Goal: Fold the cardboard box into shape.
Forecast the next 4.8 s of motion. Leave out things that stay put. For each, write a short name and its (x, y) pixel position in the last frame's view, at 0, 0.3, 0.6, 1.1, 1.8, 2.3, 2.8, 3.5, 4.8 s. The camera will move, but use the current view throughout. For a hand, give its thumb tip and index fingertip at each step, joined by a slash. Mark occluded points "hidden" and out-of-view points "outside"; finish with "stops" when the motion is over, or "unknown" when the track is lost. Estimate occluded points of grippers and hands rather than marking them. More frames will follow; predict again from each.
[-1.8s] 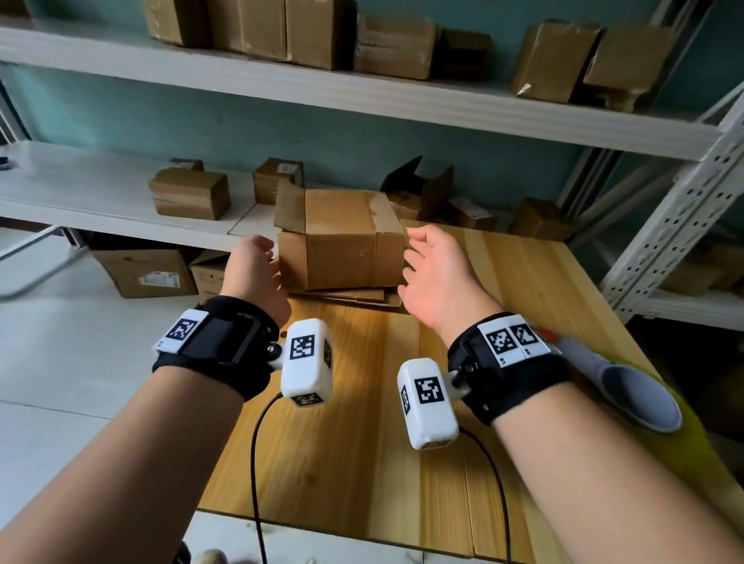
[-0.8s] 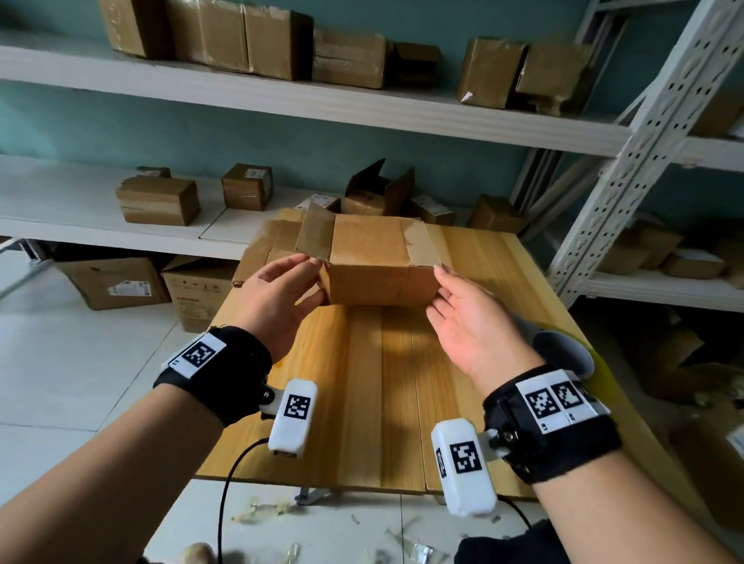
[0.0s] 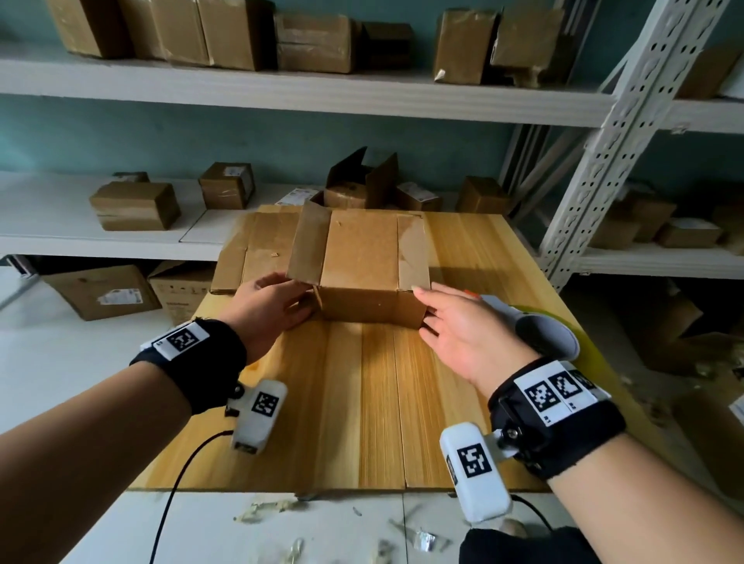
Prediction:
brown cardboard box: (363, 265) (363, 267) (364, 265) (367, 264) (365, 265) (360, 263) (361, 269) (362, 272) (364, 280)
left hand: (307, 286)/(310, 279) (302, 285)/(308, 284) (306, 280)/(310, 281) (309, 272)/(310, 285) (336, 287)/(319, 294) (322, 276)/(304, 286) (319, 265)/(300, 284) (317, 271)/(305, 290) (301, 281)/(310, 301)
right hand: (408, 295)/(422, 287) (402, 302)/(410, 284) (407, 301)/(417, 288) (401, 289)/(405, 288) (401, 287)/(411, 291) (403, 280)/(403, 284) (396, 281)/(400, 286) (403, 283)/(413, 294) (413, 276)/(417, 285)

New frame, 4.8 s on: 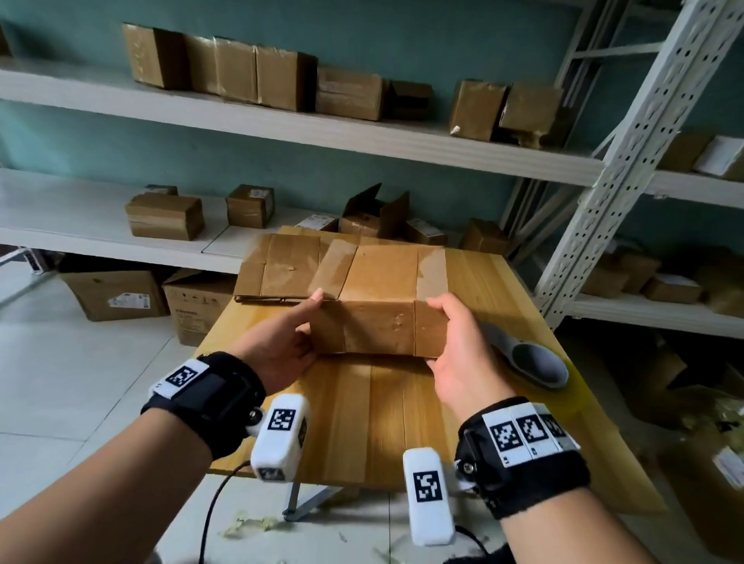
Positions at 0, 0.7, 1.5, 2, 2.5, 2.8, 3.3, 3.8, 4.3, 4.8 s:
brown cardboard box: (380, 298) (379, 296) (393, 290) (404, 273) (389, 279) (371, 311) (363, 287) (372, 280) (374, 279) (368, 292)
left hand: (328, 293)/(328, 313) (331, 289)/(325, 307) (338, 268)/(350, 289) (347, 272)/(357, 283) (338, 274)/(346, 284) (345, 279)/(347, 277) (334, 250)/(311, 259) (304, 244)/(329, 246) (306, 237)/(335, 239) (315, 253)/(335, 255)
right hand: (426, 297)/(427, 306) (420, 298)/(423, 309) (426, 288)/(433, 294) (450, 279)/(453, 289) (425, 302)/(463, 255) (384, 358)/(393, 273) (410, 322)/(395, 280) (398, 315)/(430, 246) (376, 335)/(421, 250) (379, 318)/(420, 251)

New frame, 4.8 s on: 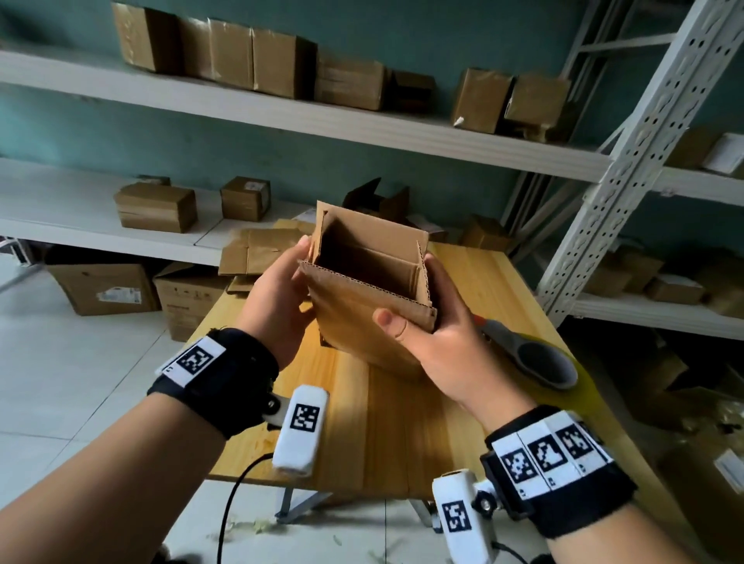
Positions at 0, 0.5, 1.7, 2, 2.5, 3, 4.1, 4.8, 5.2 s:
brown cardboard box: (369, 285) (383, 271) (377, 294) (376, 305) (381, 310) (382, 311) (373, 334) (374, 341) (374, 342)
left hand: (312, 242)/(333, 246) (365, 257)/(383, 279) (306, 238)/(347, 251) (319, 240)/(356, 260) (319, 245)/(362, 266) (335, 273)/(364, 280) (322, 295)/(336, 274) (315, 254)/(345, 293) (360, 285)/(349, 292)
right hand: (380, 312)/(424, 242) (388, 309)/(434, 248) (451, 276)/(454, 238) (441, 265)/(411, 287) (440, 263)/(413, 280) (448, 277)/(427, 273) (434, 302)/(411, 281) (473, 270)/(408, 298) (397, 280)/(408, 301)

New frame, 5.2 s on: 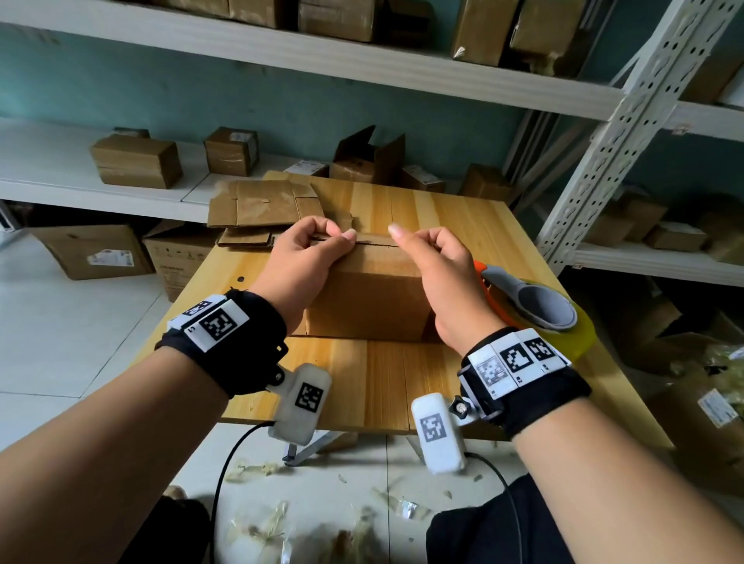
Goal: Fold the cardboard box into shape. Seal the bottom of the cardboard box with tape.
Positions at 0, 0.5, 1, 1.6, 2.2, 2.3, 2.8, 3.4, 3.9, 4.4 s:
brown cardboard box: (372, 287) (365, 290) (363, 283) (370, 274) (377, 258) (377, 256) (376, 232) stops
orange tape dispenser: (534, 306) (534, 306) (534, 306) (534, 306) (534, 306) (534, 306) (534, 306) (506, 310) (525, 275) (486, 300)
left hand: (356, 228)/(345, 236) (360, 227)/(350, 225) (324, 225)/(339, 217) (377, 260)/(371, 229) (364, 236)/(370, 221) (367, 236)/(381, 219) (370, 240)/(384, 237) (416, 244)/(423, 257) (467, 253)/(463, 278) (423, 226)/(424, 258)
right hand: (395, 222)/(406, 245) (388, 236)/(394, 240) (422, 239)/(400, 234) (416, 222)/(392, 217) (399, 248)/(385, 219) (397, 240)/(392, 215) (404, 215)/(442, 158) (472, 297)/(516, 277) (517, 268)/(531, 253) (474, 275)/(477, 258)

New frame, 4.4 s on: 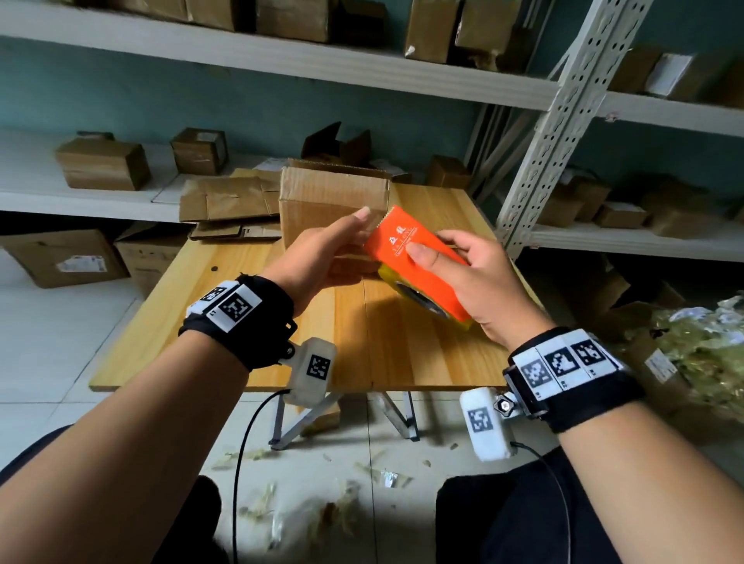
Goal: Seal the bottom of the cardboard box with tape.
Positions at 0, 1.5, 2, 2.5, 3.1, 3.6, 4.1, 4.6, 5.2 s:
orange tape dispenser: (423, 265) (397, 278) (389, 289) (385, 283) (402, 300) (450, 320) (445, 312) (442, 271) (448, 283)
strip of clear tape: hidden hidden hidden hidden hidden (348, 269) (346, 267) (379, 253) (404, 264)
left hand: (371, 207)/(378, 237) (354, 244)/(364, 251) (348, 251)/(357, 260) (345, 246)/(352, 251) (361, 258)/(361, 263) (306, 244)/(307, 246) (300, 238)/(302, 243) (363, 250)/(361, 247) (405, 245)/(408, 254)
right hand: (415, 246)/(422, 234) (389, 269)/(398, 242) (383, 282)/(394, 251) (378, 277)/(392, 247) (395, 302)/(410, 269) (439, 326)/(447, 283) (438, 319)/(446, 276) (427, 264)/(446, 230) (412, 280)/(438, 265)

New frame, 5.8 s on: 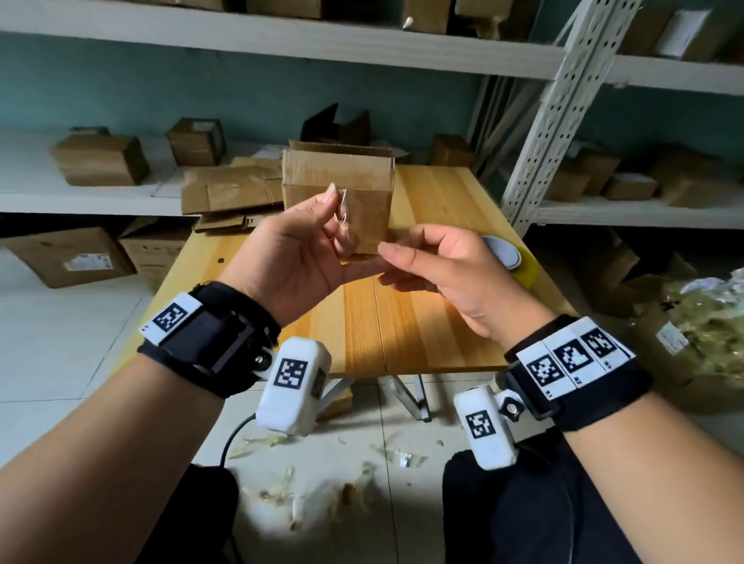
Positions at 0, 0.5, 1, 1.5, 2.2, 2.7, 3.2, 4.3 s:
brown cardboard box: (341, 192) (341, 192) (341, 192) (341, 192) (331, 202) (330, 205) (332, 203) (333, 212)
strip of clear tape: (349, 223) (357, 105) (342, 96) (334, 142) (327, 167) (323, 165) (320, 172) (321, 179)
left hand: (344, 202)/(375, 213) (301, 120)/(296, 94) (303, 98)/(296, 85) (305, 131)/(299, 125) (303, 176)/(299, 173) (302, 176)/(299, 172) (292, 168)/(289, 163) (295, 165)/(256, 168)
right hand: (388, 249)/(387, 254) (406, 98)/(415, 114) (381, 93)/(387, 111) (368, 137)/(368, 157) (350, 145)/(357, 162) (350, 145)/(356, 157) (348, 145)/(361, 169) (348, 153)/(359, 171)

